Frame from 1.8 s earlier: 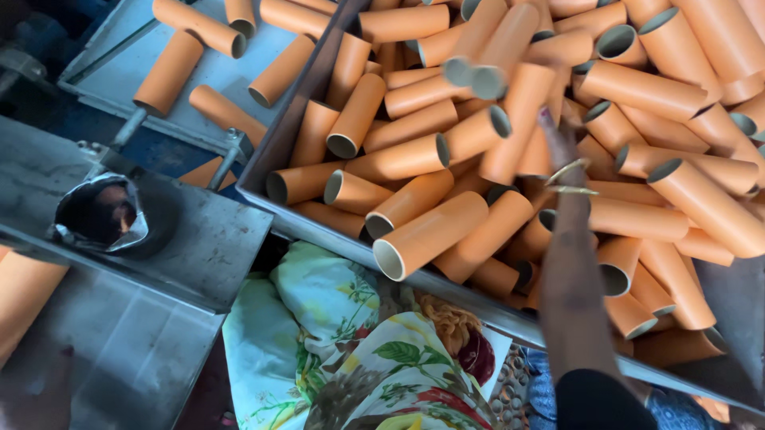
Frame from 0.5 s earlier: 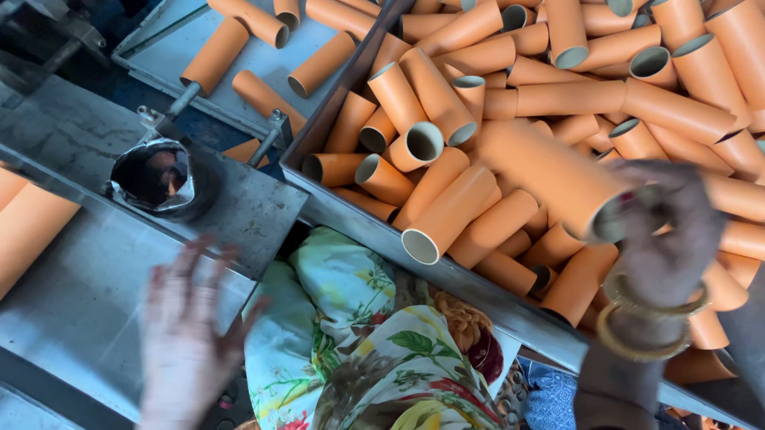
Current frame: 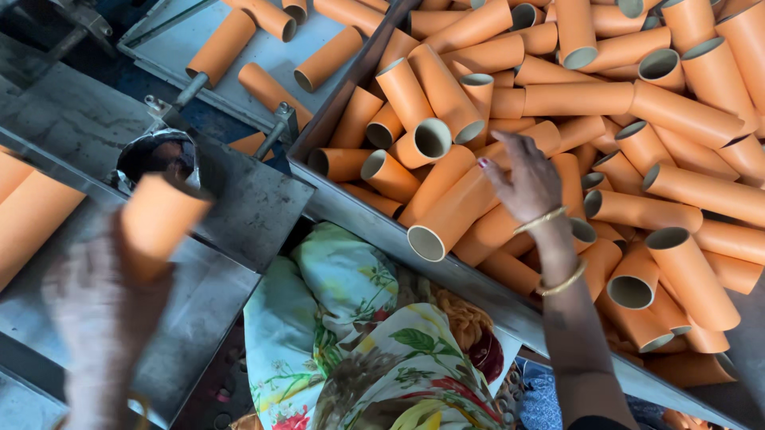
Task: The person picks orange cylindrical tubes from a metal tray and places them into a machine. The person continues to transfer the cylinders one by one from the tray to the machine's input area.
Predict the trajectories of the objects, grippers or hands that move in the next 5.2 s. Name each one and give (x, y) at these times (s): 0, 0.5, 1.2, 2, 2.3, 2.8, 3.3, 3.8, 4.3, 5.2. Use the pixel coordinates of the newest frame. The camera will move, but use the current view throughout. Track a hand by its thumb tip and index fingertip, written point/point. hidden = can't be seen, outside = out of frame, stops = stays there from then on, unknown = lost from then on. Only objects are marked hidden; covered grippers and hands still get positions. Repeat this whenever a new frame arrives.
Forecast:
orange cardboard tube: (159, 223) (72, 228) outside outside outside hidden hidden hidden hidden hidden
orange cardboard tube: (458, 213) (452, 207) (432, 206) (37, 231) (9, 224) (9, 224) (9, 224) hidden hidden hidden
orange cardboard tube: hidden hidden hidden (448, 193) (499, 200) (216, 251) outside stops
orange cardboard tube: hidden hidden hidden (466, 224) (475, 236) (372, 306) (371, 278) (234, 264) (69, 228) outside
orange cardboard tube: (422, 143) (422, 143) (422, 143) (422, 143) (422, 143) (422, 143) (422, 143) (422, 143) (435, 155) (303, 269)
left hand: (168, 280)/(112, 222) (76, 270)/(24, 242) (417, 278)/(417, 206) (46, 286)/outside (168, 248)/(116, 210) (209, 293)/(173, 240) (126, 260)/(65, 211) (232, 310)/(203, 244) (65, 278)/(24, 250) (288, 303)/(275, 242)
right hand: (479, 165)/(493, 135) (473, 163)/(468, 154) (449, 193)/(466, 168) (484, 209)/(496, 192) (553, 236)/(562, 231) (406, 284)/(392, 279) (413, 274)/(397, 271) (425, 206)/(413, 182) (463, 141)/(461, 121) (392, 215)/(361, 193)

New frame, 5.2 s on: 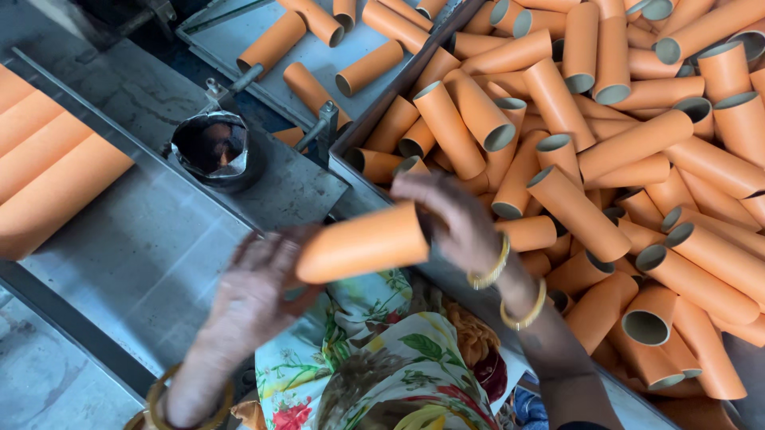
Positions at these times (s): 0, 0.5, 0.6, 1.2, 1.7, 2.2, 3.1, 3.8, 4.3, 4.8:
orange cardboard tube: (362, 242) (308, 171) (309, 170) (120, 213) (50, 193) outside outside outside outside hidden
orange cardboard tube: (480, 110) (480, 110) (467, 102) (477, 89) (173, 281) (64, 239) outside stops
orange cardboard tube: hidden hidden hidden hidden hidden hidden (427, 93) (85, 206) (61, 201) (50, 164)
orange cardboard tube: hidden hidden hidden hidden hidden hidden (410, 191) (416, 195) (406, 187) (338, 215)
left hand: (317, 287)/(315, 226) (351, 235)/(335, 170) (354, 227)/(340, 169) (92, 244)/(87, 200) (19, 247)/(19, 206) (150, 240)/(98, 195) (189, 229)/(136, 171) (103, 232)/(57, 200) (145, 236)/(91, 188) (372, 324)/(328, 223)
right hand: (425, 217)/(402, 192) (463, 146)/(478, 104) (477, 148)/(492, 101) (527, 123)/(556, 89) (303, 241)/(281, 197) (219, 212)/(181, 167) (413, 111)/(470, 43) (393, 198)/(402, 163) (434, 220)/(425, 159) (365, 324)/(370, 239)

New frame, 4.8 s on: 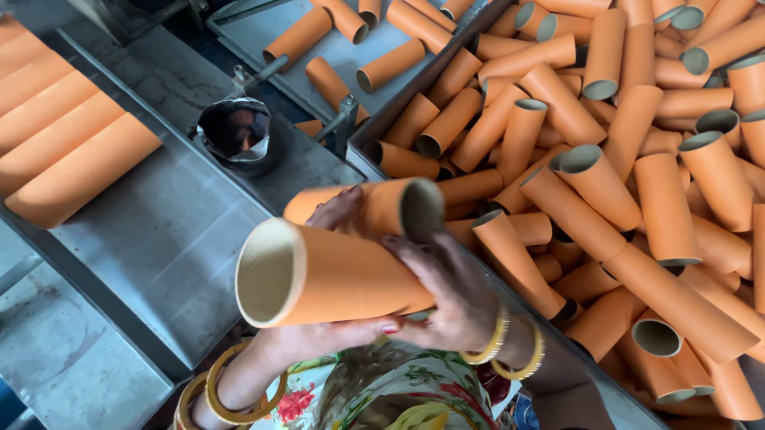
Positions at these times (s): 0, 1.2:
orange cardboard tube: (365, 209) (112, 162)
orange cardboard tube: (335, 275) (329, 248)
left hand: (389, 319)/(352, 216) (311, 288)/(308, 220)
right hand: (380, 318)/(393, 235) (412, 297)/(417, 250)

